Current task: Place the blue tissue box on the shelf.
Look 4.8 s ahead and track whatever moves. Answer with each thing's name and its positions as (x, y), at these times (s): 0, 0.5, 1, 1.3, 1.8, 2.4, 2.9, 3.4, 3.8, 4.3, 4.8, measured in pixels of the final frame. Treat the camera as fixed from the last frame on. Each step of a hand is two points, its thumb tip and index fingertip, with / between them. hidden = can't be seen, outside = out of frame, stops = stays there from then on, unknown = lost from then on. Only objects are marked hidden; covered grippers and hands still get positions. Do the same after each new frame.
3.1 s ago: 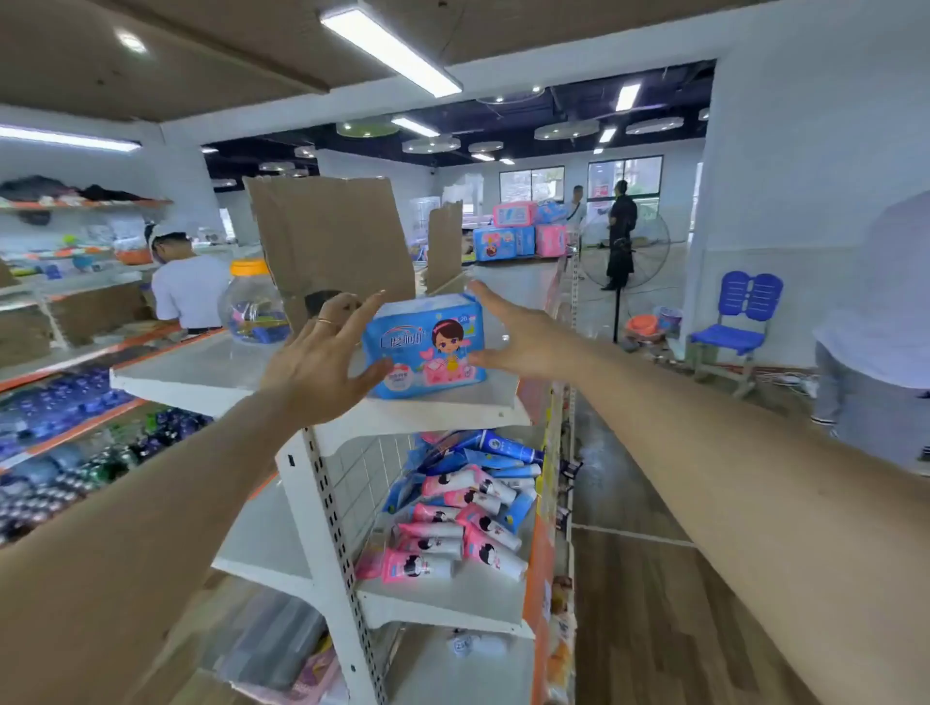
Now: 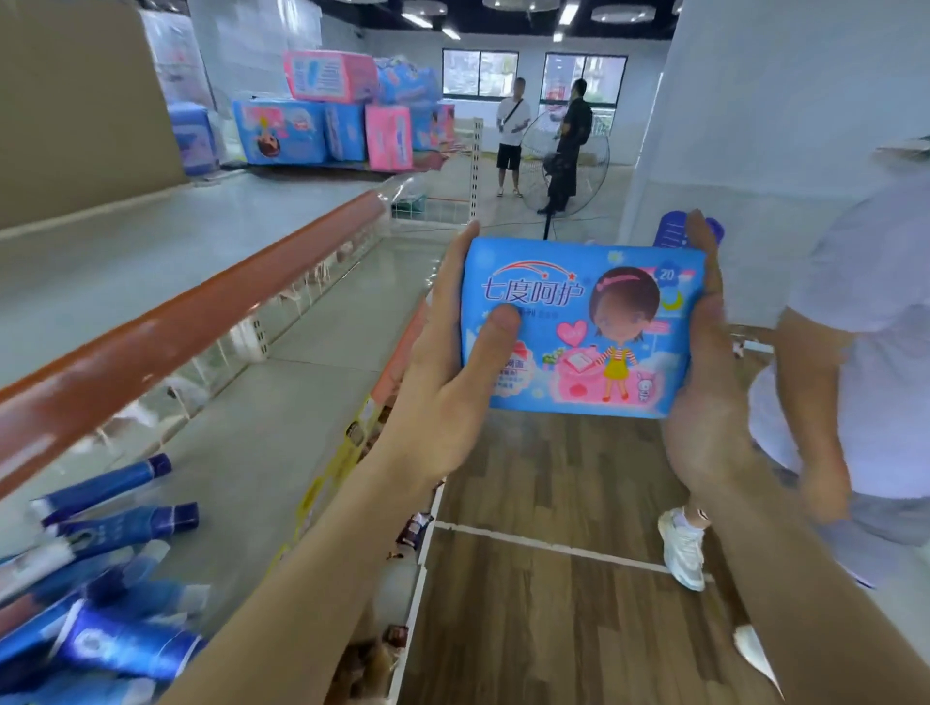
blue tissue pack with cartoon girl: hidden (615, 229) (559, 210) (545, 196) (529, 204) (474, 216) (405, 248) (375, 274) (344, 296) (323, 298) (306, 301)

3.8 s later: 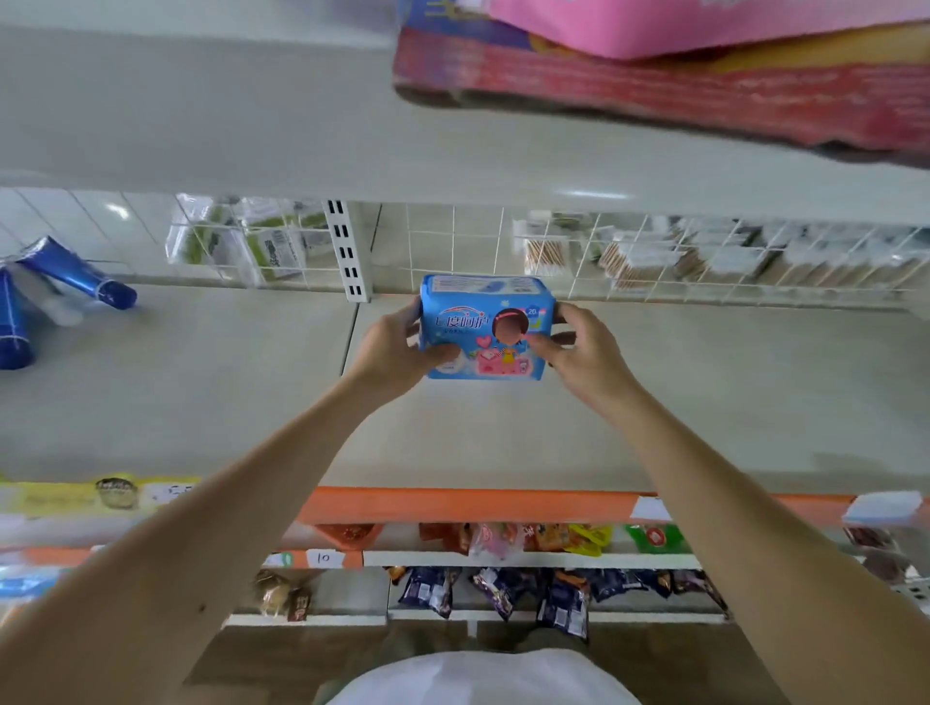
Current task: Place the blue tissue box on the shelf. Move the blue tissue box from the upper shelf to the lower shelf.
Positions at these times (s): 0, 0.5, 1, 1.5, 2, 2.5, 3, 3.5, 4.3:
blue tissue pack with cartoon girl: (487, 329) (494, 302) (480, 284) stops
left hand: (449, 353)/(447, 303) (461, 321)/(451, 277) (448, 301)/(435, 274) (489, 353)/(465, 295) (680, 508)/(633, 410) outside/(890, 513) outside unknown
right hand: (529, 336)/(535, 315) (533, 320)/(535, 295) (522, 298)/(528, 295) (534, 340)/(570, 287) (744, 514)/(720, 407) outside outside unknown

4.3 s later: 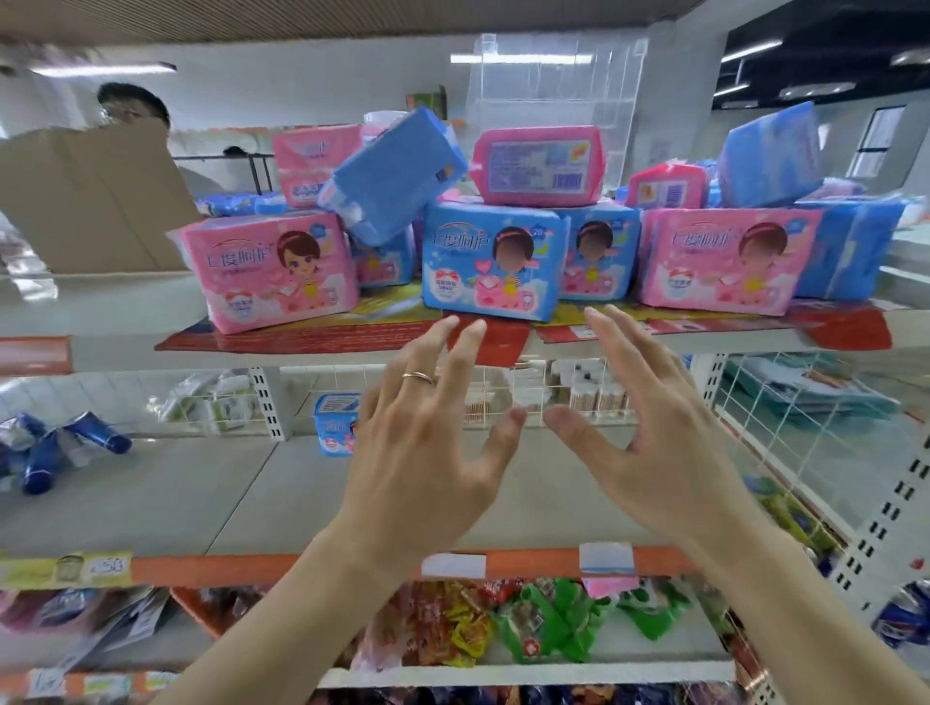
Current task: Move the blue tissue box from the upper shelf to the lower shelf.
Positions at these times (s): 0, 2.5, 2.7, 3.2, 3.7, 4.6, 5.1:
light blue tissue pack with red lettering: (394, 176) (518, 552) (549, 622) (572, 643) (474, 626) (393, 575) (442, 553)
left hand: (519, 406)/(477, 322) (507, 584)/(469, 550) (556, 629)/(518, 593) (516, 610)/(514, 615) (404, 605)/(449, 614) (341, 581)/(362, 567) (403, 566)/(404, 549)
right hand: (552, 406)/(591, 305) (582, 560)/(575, 520) (603, 576)/(555, 563) (586, 594)/(564, 642) (530, 553)/(527, 604) (421, 554)/(416, 571) (475, 541)/(461, 536)

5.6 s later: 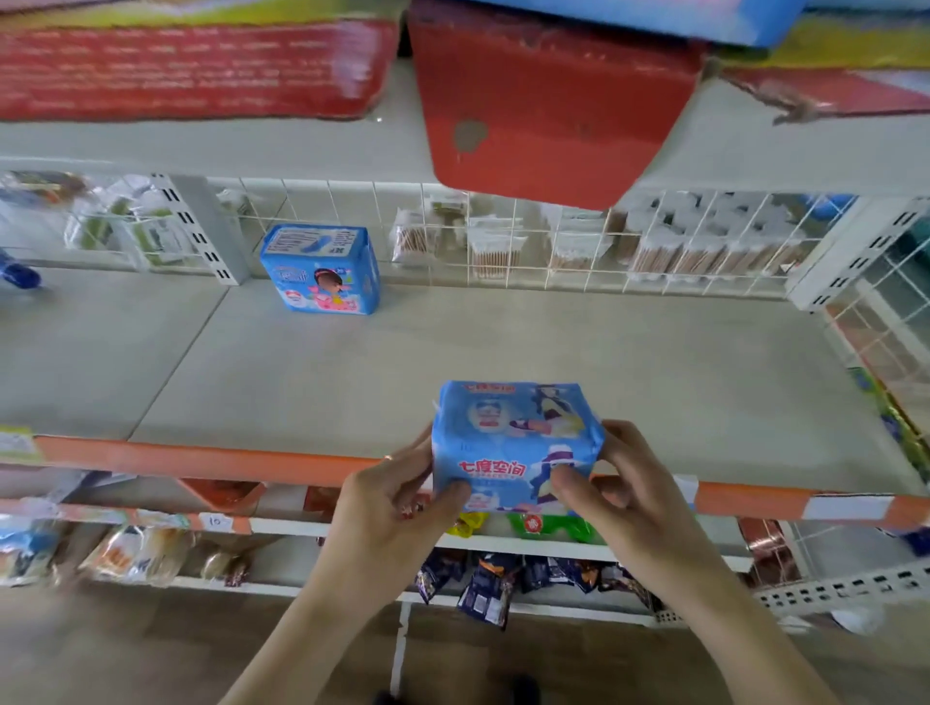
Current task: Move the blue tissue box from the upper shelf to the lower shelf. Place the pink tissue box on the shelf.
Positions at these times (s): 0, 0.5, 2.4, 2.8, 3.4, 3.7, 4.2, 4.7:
light blue tissue pack with red lettering: (514, 445) (475, 350) (494, 282) stops
left hand: (452, 492)/(469, 451) (419, 377)/(433, 332) (460, 292)/(446, 279) (449, 318)/(438, 279) (470, 382)/(456, 317) (512, 424)/(483, 344) (649, 524)/(591, 374) (844, 560)/(703, 219)
right hand: (558, 474)/(539, 439) (493, 382)/(496, 355) unknown

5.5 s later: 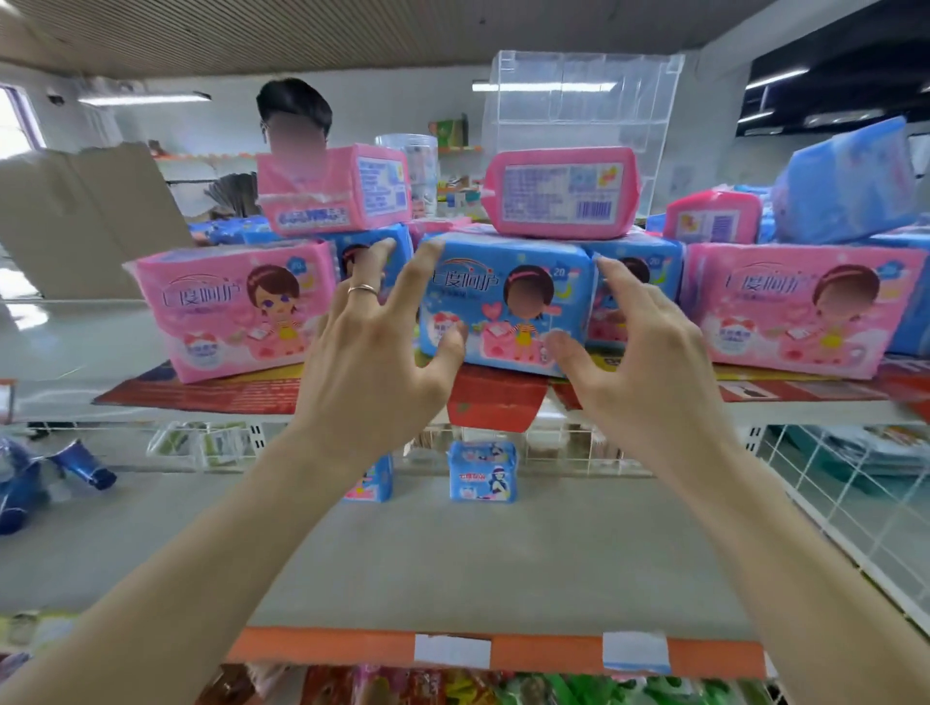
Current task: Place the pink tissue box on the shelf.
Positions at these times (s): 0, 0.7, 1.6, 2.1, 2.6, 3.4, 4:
blue tissue pack with cartoon girl: (506, 302) (513, 291) (544, 495) (557, 635) (423, 675) (301, 701) (422, 633)
left hand: (462, 326)/(432, 239) (463, 312)/(452, 284) (444, 583)/(386, 479) outside/(448, 605) outside/(346, 683) outside (377, 684)/(363, 624)
right hand: (548, 336)/(600, 254) (562, 327)/(587, 327) (651, 555)/(638, 503) (643, 642)/(602, 592) (505, 647)/(483, 685) outside/(366, 657) (472, 648)/(458, 628)

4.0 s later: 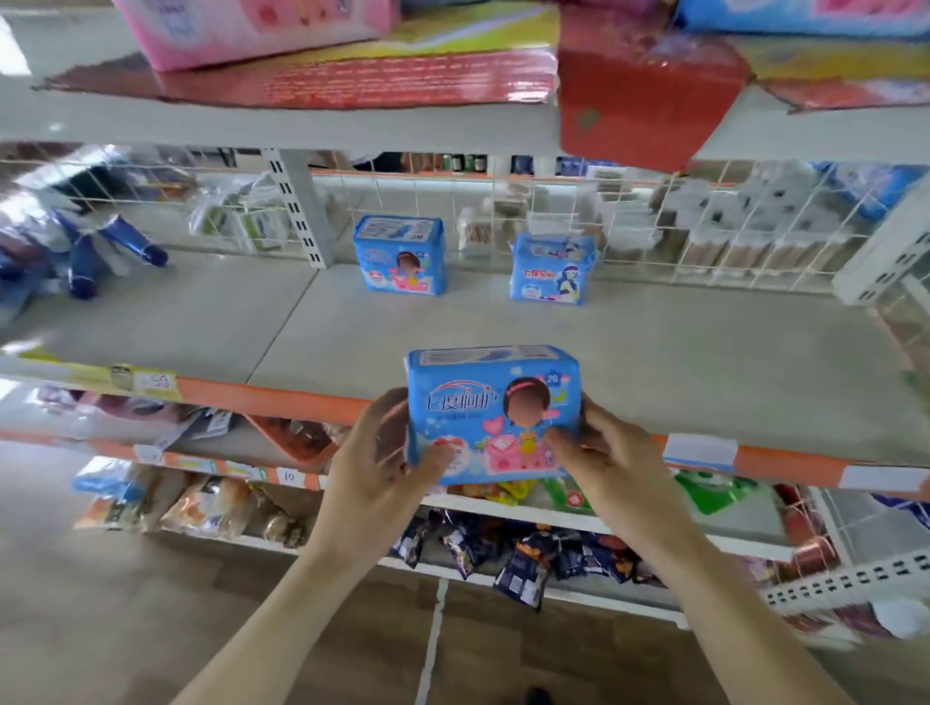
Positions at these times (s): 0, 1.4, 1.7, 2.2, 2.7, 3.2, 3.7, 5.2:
blue tissue pack with cartoon girl: (493, 414) (380, 292) (386, 284) (392, 277) (390, 280) (379, 281) stops
left hand: (445, 452)/(428, 400) (350, 307)/(355, 284) (352, 301)/(357, 271) (357, 290)/(361, 267) (356, 297)/(357, 265) (348, 313)/(329, 272) (392, 353)/(377, 302) outside
right hand: (545, 433)/(533, 413) (407, 312)/(417, 297) (413, 304)/(425, 284) (423, 299)/(433, 281) (421, 302)/(434, 280) (400, 319)/(447, 282) (426, 354)/(462, 303) outside

